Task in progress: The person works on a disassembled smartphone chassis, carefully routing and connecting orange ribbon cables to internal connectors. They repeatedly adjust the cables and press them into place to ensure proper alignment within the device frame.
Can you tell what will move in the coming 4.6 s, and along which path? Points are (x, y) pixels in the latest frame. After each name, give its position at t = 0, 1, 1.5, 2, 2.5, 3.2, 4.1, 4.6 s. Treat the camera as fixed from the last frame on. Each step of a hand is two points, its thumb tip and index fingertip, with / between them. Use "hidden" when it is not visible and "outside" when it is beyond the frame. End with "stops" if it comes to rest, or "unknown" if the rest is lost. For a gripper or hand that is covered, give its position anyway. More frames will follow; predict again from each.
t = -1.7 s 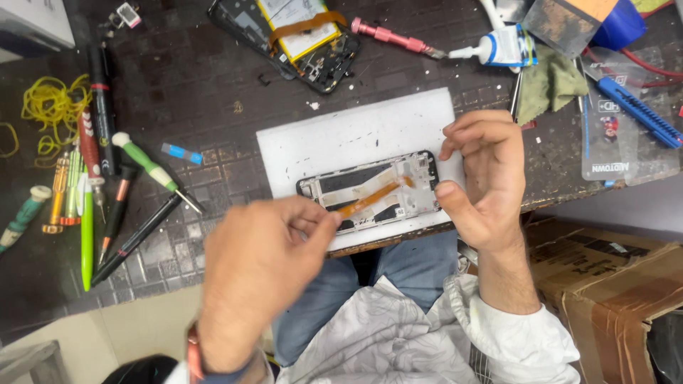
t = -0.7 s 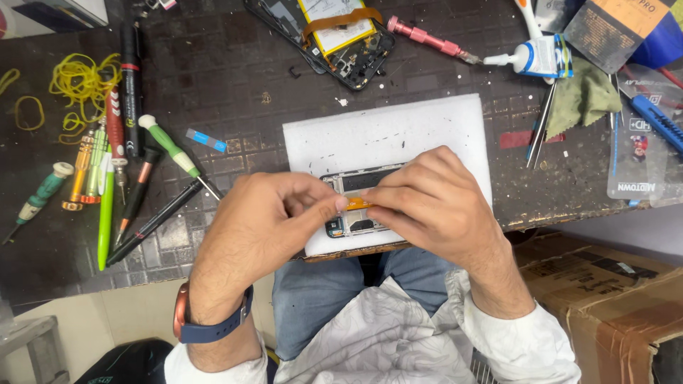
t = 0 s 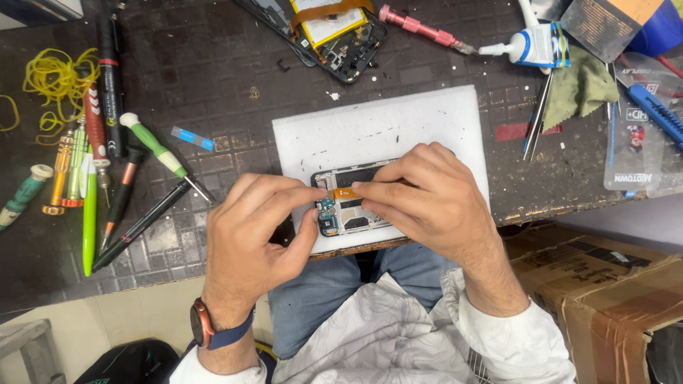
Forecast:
orange ribbon cable with white print: (347, 193) (347, 196) (369, 193) (380, 190) (380, 190) (378, 187) (377, 187) (369, 191)
left hand: (310, 212)/(317, 194) (311, 220)/(331, 205) (325, 217)/(330, 199) stops
right hand: (362, 213)/(359, 188) (365, 217)/(359, 192) (389, 186)/(387, 164) (560, 137)/(508, 150) (430, 166)/(436, 143) (418, 161)/(435, 151) (413, 179)/(410, 174) (375, 207)/(375, 176)

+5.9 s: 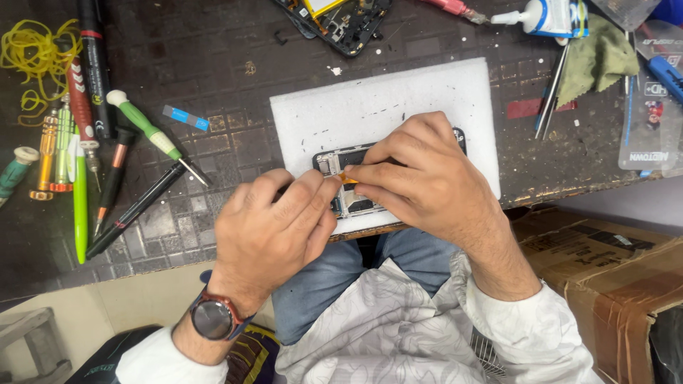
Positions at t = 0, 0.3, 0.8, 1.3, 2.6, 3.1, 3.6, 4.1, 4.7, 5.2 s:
orange ribbon cable with white print: (348, 179) (347, 179) (381, 172) (378, 169) (380, 174) (382, 173) (383, 175) (384, 174) (387, 173) (382, 170)
left hand: (326, 203)/(334, 177) (323, 197)/(330, 170) (333, 202)/(332, 180) (340, 215)/(356, 175) (335, 212)/(336, 185) (348, 196)/(329, 172) (353, 194)/(334, 182) (345, 181)/(327, 183) (346, 174)/(328, 176) (335, 189)/(305, 175)
right hand: (354, 193)/(350, 173) (353, 194)/(351, 172) (471, 147)/(467, 127) (411, 197)/(412, 166) (412, 194)/(420, 163) (414, 194)/(421, 162) (412, 194)/(420, 164) (413, 195)/(420, 164) (412, 194)/(424, 166) (419, 193)/(440, 162)

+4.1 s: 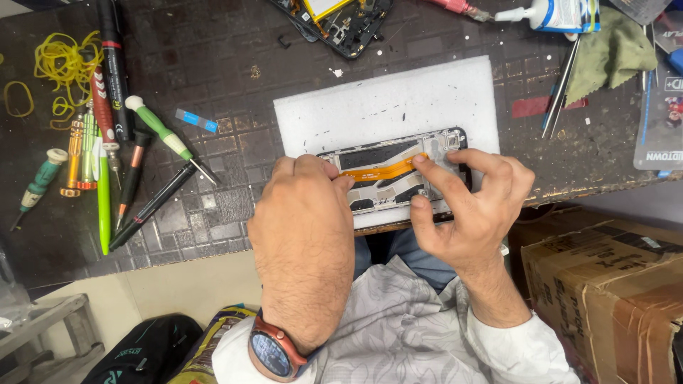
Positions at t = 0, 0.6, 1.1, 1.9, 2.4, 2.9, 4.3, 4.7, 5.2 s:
orange ribbon cable with white print: (384, 172) (387, 171) (379, 169) (388, 204) (383, 201) (431, 180) (381, 199) stops
left hand: (344, 179)/(327, 181) (345, 172)/(327, 175) (332, 187)/(304, 174) (342, 211)/(306, 186) (336, 202)/(304, 196) (324, 198)/(302, 194) (322, 207)/(336, 199) (315, 212)/(339, 199) (308, 213)/(342, 199)
right hand: (415, 193)/(422, 162) (414, 192)/(426, 164) (421, 191)/(442, 160) (411, 203)/(423, 175) (423, 186)/(425, 172) (459, 165)/(459, 153) (420, 177)/(428, 174) (426, 176)/(428, 176) (430, 166)/(433, 164)

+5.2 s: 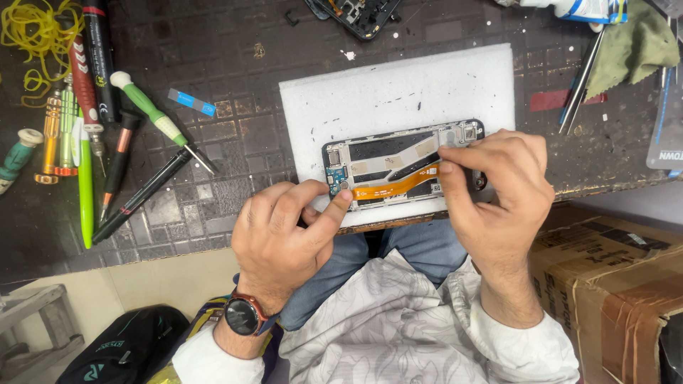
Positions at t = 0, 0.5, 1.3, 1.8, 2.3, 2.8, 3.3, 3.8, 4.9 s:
orange ribbon cable with white print: (393, 189) (396, 195) (360, 195) (377, 192) (447, 179) (396, 194) (371, 198) (367, 197) (389, 197)
left hand: (311, 204)/(349, 190) (314, 203)/(348, 192) (328, 202)/(338, 195) (324, 206)/(338, 193) (320, 202)/(334, 194) (320, 203)/(332, 196) (320, 206)/(334, 193) (322, 207)/(336, 192) (317, 206)/(331, 194)
right hand: (444, 156)/(448, 155) (541, 170)/(532, 157) (366, 216)/(360, 188) (402, 200)/(379, 178) (467, 170)/(492, 168) (411, 187)/(433, 188) (380, 185)/(402, 188) (377, 185)/(398, 183) (373, 196)/(381, 197)

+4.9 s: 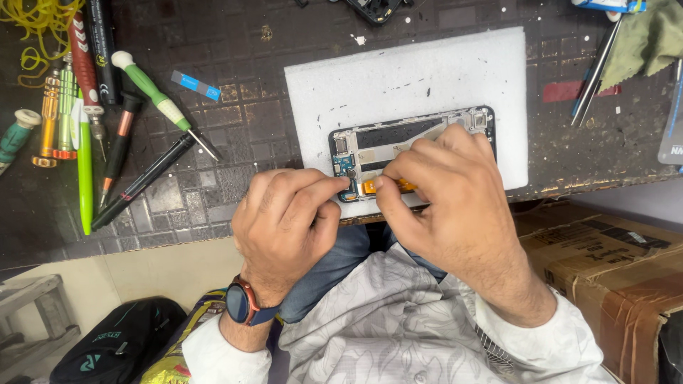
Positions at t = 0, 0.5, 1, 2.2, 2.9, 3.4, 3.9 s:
left hand: (324, 193)/(339, 180) (326, 193)/(340, 179) (330, 194)/(354, 182) (331, 193)/(351, 173) (323, 195)/(342, 169) (317, 191)/(337, 164) (316, 191)/(332, 167)
right hand: (382, 183)/(391, 185) (377, 183)/(384, 184) (377, 182)/(384, 182) (386, 175)/(396, 177) outside unknown

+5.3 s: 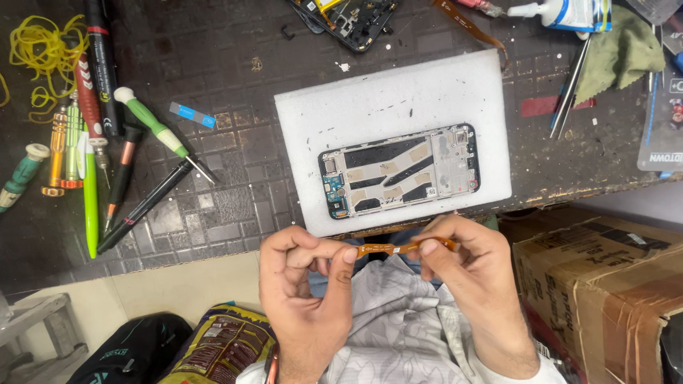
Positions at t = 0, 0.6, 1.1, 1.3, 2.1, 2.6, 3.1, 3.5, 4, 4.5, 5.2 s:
orange ribbon cable with white square label: (397, 249) (375, 269) (405, 271) (413, 223) (410, 204) (423, 244) (409, 211) (390, 207) (392, 207) (388, 202) (390, 197)
left hand: (350, 253)/(317, 240) (353, 242)/(308, 229) (395, 277)/(373, 241) (356, 243)/(336, 225) (361, 225)/(349, 214) (385, 230)/(367, 217) (329, 222)/(325, 206) (335, 223)/(330, 208) (337, 221)/(339, 209) (339, 219)/(341, 210) (342, 223)/(350, 206)
right hand: (425, 243)/(418, 244) (399, 290)/(392, 273) (414, 262)/(422, 250) (426, 216)/(446, 220) (424, 207)/(432, 195) (405, 239)/(416, 225) (387, 210)/(400, 205) (373, 201)/(384, 199) (372, 199)/(382, 198) (402, 198)/(414, 185) (435, 188)/(441, 166)

